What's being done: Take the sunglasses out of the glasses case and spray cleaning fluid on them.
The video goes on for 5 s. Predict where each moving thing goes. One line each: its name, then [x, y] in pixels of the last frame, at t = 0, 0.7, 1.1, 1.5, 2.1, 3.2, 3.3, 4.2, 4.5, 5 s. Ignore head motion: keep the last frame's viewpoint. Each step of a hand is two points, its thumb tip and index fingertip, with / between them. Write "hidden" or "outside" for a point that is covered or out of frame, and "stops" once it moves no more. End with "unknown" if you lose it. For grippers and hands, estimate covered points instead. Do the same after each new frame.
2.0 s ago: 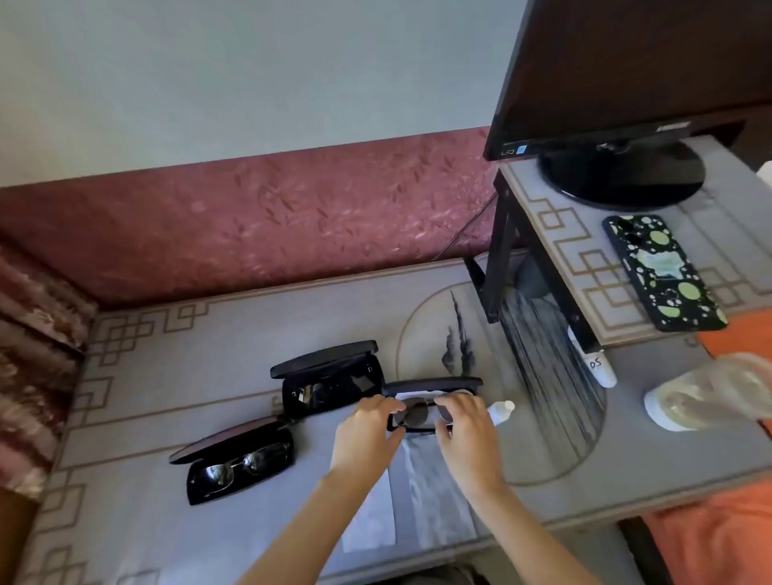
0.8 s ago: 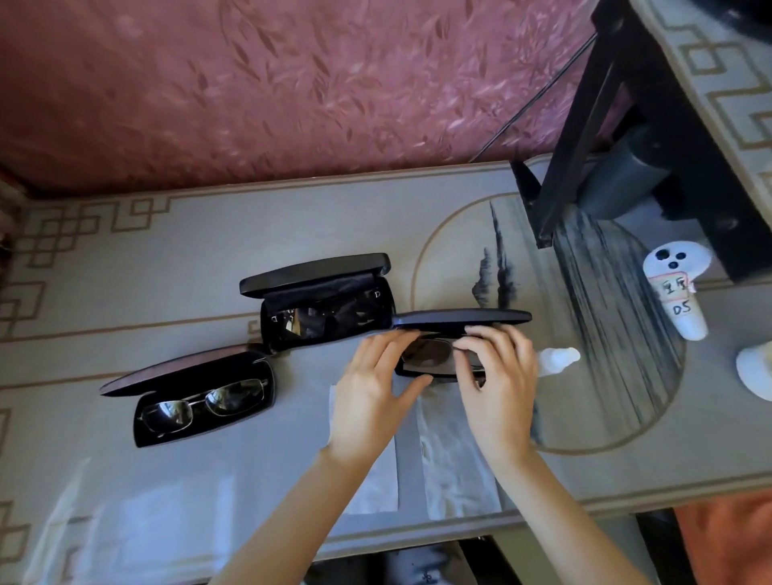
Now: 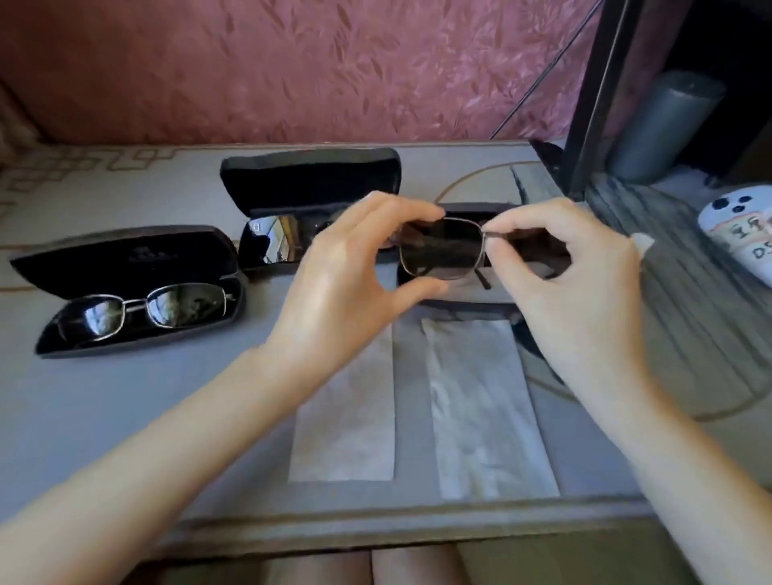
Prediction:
brown-tinted metal-frame sunglasses: [485, 245] [488, 286] [443, 262] [443, 275] [426, 292] [408, 283] [406, 283] [409, 284] [416, 285] [407, 295]
small white spray bottle: [641, 245] hidden hidden hidden [620, 298] [687, 439] [701, 442] [715, 467] [699, 476] hidden
left hand: [446, 283]/[435, 218] [437, 324]/[413, 241] [393, 317]/[359, 234] [395, 339]/[363, 228] [396, 363]/[354, 260] [383, 356]/[340, 260] [379, 357]/[340, 259] [382, 353]/[340, 259] [385, 353]/[346, 257] [389, 359]/[348, 265]
right hand: [494, 243]/[484, 234] [494, 279]/[491, 257] [509, 310]/[531, 205] [502, 326]/[523, 213] [590, 287]/[627, 249] [560, 345]/[543, 288] [549, 346]/[550, 283] [518, 326]/[563, 239] [520, 331]/[545, 276] [435, 398]/[422, 351]

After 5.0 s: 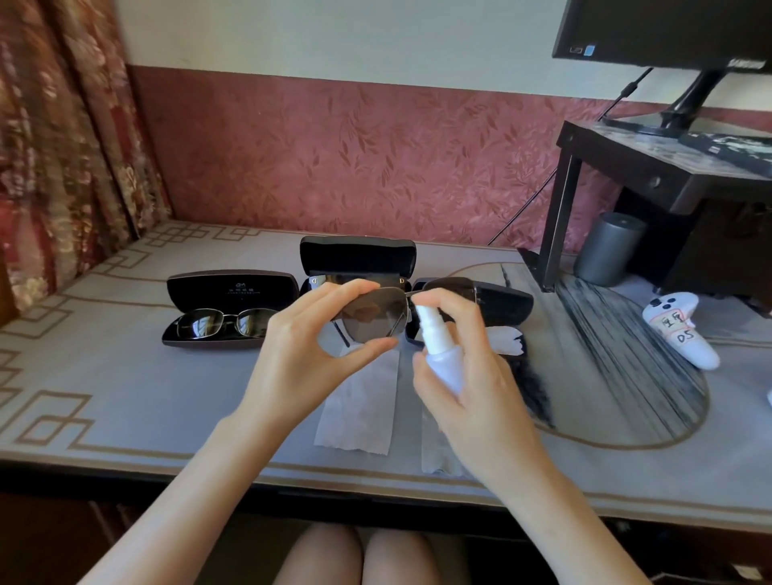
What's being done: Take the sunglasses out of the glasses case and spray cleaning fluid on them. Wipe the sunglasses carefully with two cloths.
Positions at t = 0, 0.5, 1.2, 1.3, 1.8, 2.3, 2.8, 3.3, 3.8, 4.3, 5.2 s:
brown-tinted metal-frame sunglasses: [408, 304] [407, 306] [396, 304] [395, 304] [383, 304] [378, 304] [380, 306] [388, 312] [401, 325] [398, 342] [422, 344]
small white spray bottle: [443, 355] [463, 352] [571, 378] [556, 376] stops
grey-green cleaning cloth: [437, 441] [437, 441] [437, 441] [437, 441] [437, 441] [444, 420] [442, 389] [431, 335] [403, 332] [399, 329] [407, 320]
left hand: [394, 337]/[378, 286] [388, 340]/[373, 286] [378, 339]/[363, 287] [376, 340]/[361, 288] [365, 343]/[348, 290] [361, 341]/[345, 288] [365, 342]/[344, 291] [373, 353]/[353, 301] [393, 374]/[375, 319] [393, 312]/[407, 332] [402, 318]/[423, 329]
right hand: [418, 362]/[409, 308] [434, 353]/[446, 296] [533, 387]/[587, 327] [550, 377]/[605, 328] [458, 387]/[449, 379] [440, 363]/[443, 345] [477, 345]/[464, 350] [465, 308]/[444, 299] [433, 302]/[419, 296] [421, 300]/[413, 304] [440, 268]/[433, 312]

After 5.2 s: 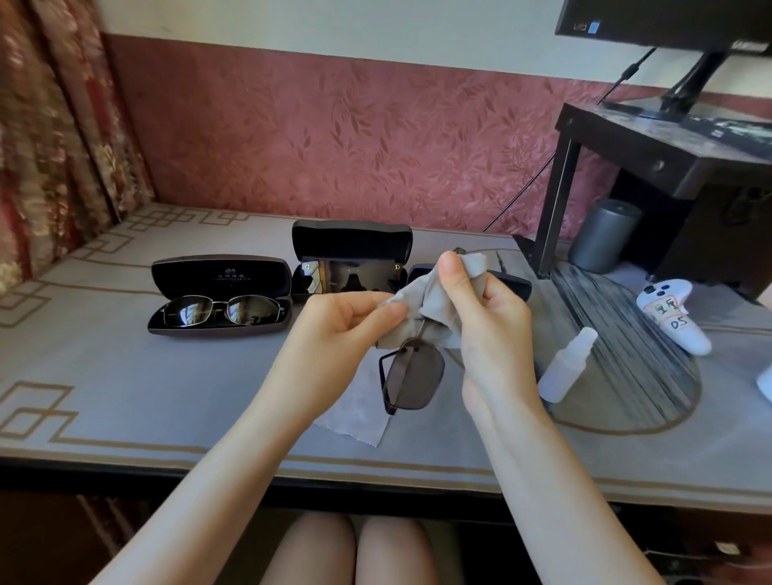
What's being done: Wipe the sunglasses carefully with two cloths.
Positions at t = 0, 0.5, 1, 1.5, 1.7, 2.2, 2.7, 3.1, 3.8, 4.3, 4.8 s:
brown-tinted metal-frame sunglasses: [423, 332] [424, 338] [420, 338] [423, 323] [421, 331] [421, 344] [410, 336] [422, 342] [420, 340] [412, 342] [401, 319]
grey-green cleaning cloth: [437, 302] [426, 303] [423, 310] [435, 304] [426, 304] [416, 297] [406, 320] [419, 300] [408, 297] [423, 314] [437, 355]
left hand: [403, 305]/[424, 315] [429, 332]/[418, 320] [414, 318]/[426, 320] [383, 307]/[384, 299] [416, 326]/[425, 323] [415, 331]/[427, 343] [403, 330]/[410, 340] [415, 330]/[429, 344] [413, 331]/[426, 343] [397, 333]/[413, 346] [387, 318]/[402, 321]
right hand: [442, 252]/[433, 298] [438, 273]/[431, 308] [430, 298]/[412, 295] [451, 284]/[430, 300] [432, 293]/[422, 296] [440, 268]/[431, 272] [415, 321]/[403, 305] [446, 272]/[431, 275] [424, 260]/[417, 281] [449, 290]/[423, 316] [466, 330]/[429, 340]

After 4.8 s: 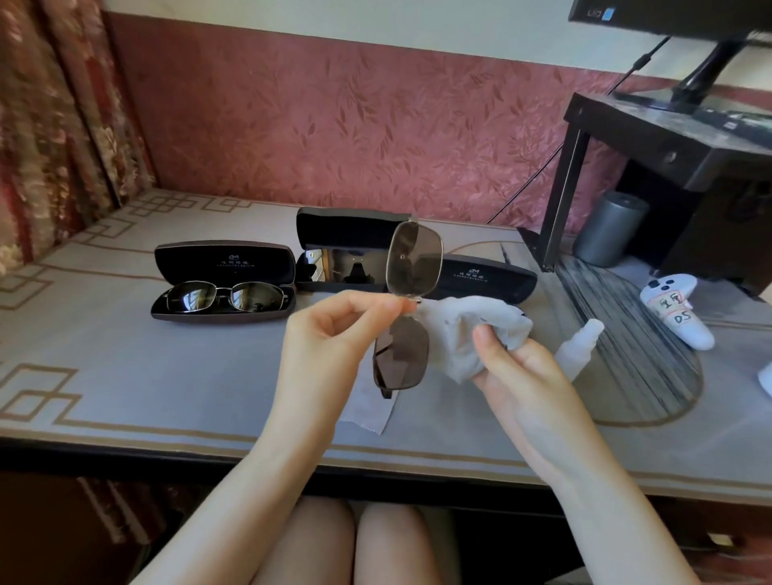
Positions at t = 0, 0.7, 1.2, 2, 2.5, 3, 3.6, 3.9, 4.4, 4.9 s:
brown-tinted metal-frame sunglasses: [409, 306] [421, 309] [411, 309] [410, 304] [414, 306] [410, 303] [407, 296] [412, 308] [399, 289] [412, 300]
grey-green cleaning cloth: [464, 332] [422, 348] [422, 351] [419, 350] [418, 349] [426, 341] [420, 367] [420, 353] [412, 352] [414, 344]
left hand: [395, 305]/[410, 308] [411, 323]/[423, 324] [401, 328]/[413, 311] [407, 309]/[422, 307] [412, 308]/[429, 308] [404, 304]/[417, 304] [402, 303]/[417, 296] [410, 316]/[426, 315] [385, 290]/[403, 293] [398, 302]/[417, 307]
right hand: [474, 318]/[436, 328] [400, 352]/[387, 330] [418, 341]/[395, 335] [411, 357]/[393, 338] [400, 356]/[391, 339] [432, 312]/[395, 321] [408, 386]/[400, 370] [398, 339]/[396, 330] [399, 363]/[391, 355] [395, 330]/[385, 327]

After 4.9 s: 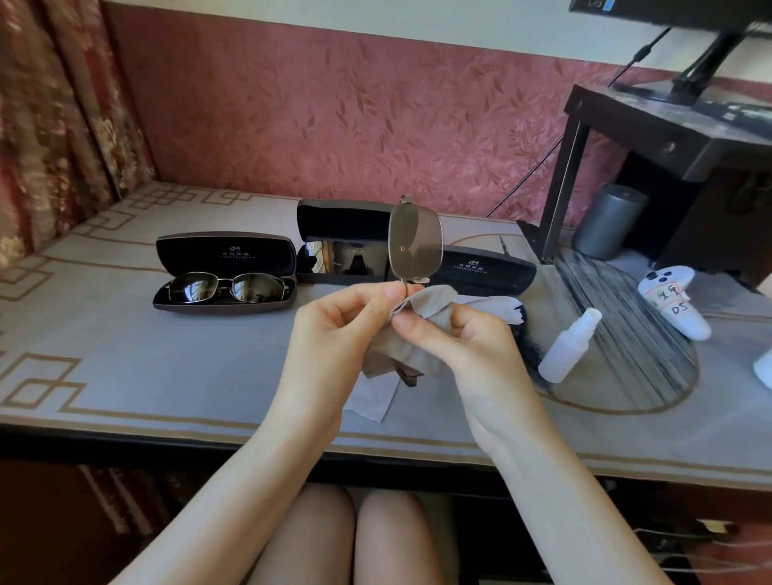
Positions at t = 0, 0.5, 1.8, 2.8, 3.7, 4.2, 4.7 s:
brown-tinted metal-frame sunglasses: [413, 288] [407, 286] [399, 278] [395, 282] [388, 278] [394, 283] [395, 291]
grey-green cleaning cloth: [415, 332] [421, 325] [426, 345] [410, 357] [420, 335] [414, 358] [421, 328]
left hand: [399, 290]/[418, 295] [392, 285]/[414, 288] [381, 278]/[405, 278] [379, 283]/[397, 282] [369, 279]/[393, 276] [375, 282]/[397, 282] [382, 293]/[405, 291]
right hand: [396, 318]/[386, 315] [411, 304]/[411, 347] [417, 343]/[408, 350] [393, 365]/[385, 347] [421, 304]/[410, 352] [396, 367]/[390, 345] [416, 284]/[435, 351]

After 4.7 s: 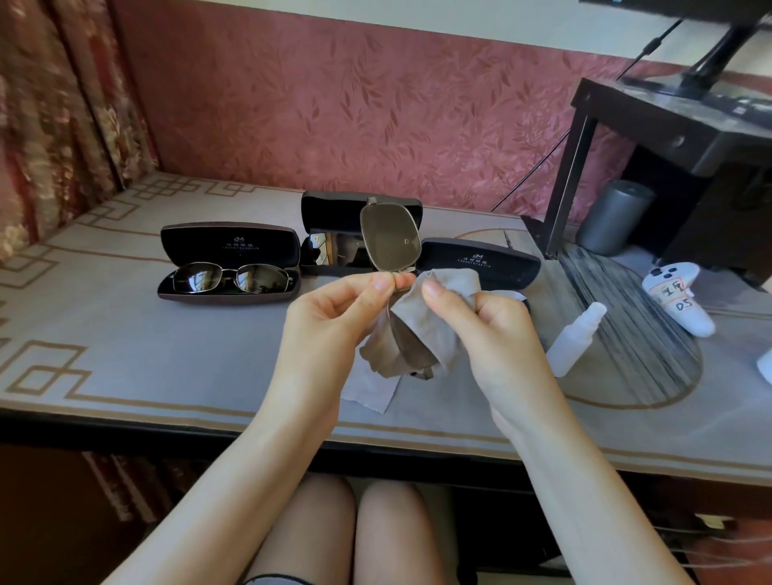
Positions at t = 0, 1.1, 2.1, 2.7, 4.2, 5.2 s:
brown-tinted metal-frame sunglasses: [401, 281] [362, 252] [353, 259] [379, 269] [403, 280] [404, 280]
grey-green cleaning cloth: [427, 318] [475, 376] [473, 395] hidden hidden hidden
pale pink cleaning cloth: [368, 385] [368, 385] [411, 331] [383, 327] [403, 332] [402, 330]
left hand: [388, 283]/[410, 282] [341, 255]/[367, 250] [331, 261]/[358, 255] [365, 269]/[389, 275] [391, 289]/[410, 290] [392, 288]/[414, 296]
right hand: [423, 274]/[439, 342] [466, 355]/[473, 329] [440, 297]/[444, 327] [388, 312]/[407, 299] [404, 304]/[377, 305] [404, 305]/[382, 302]

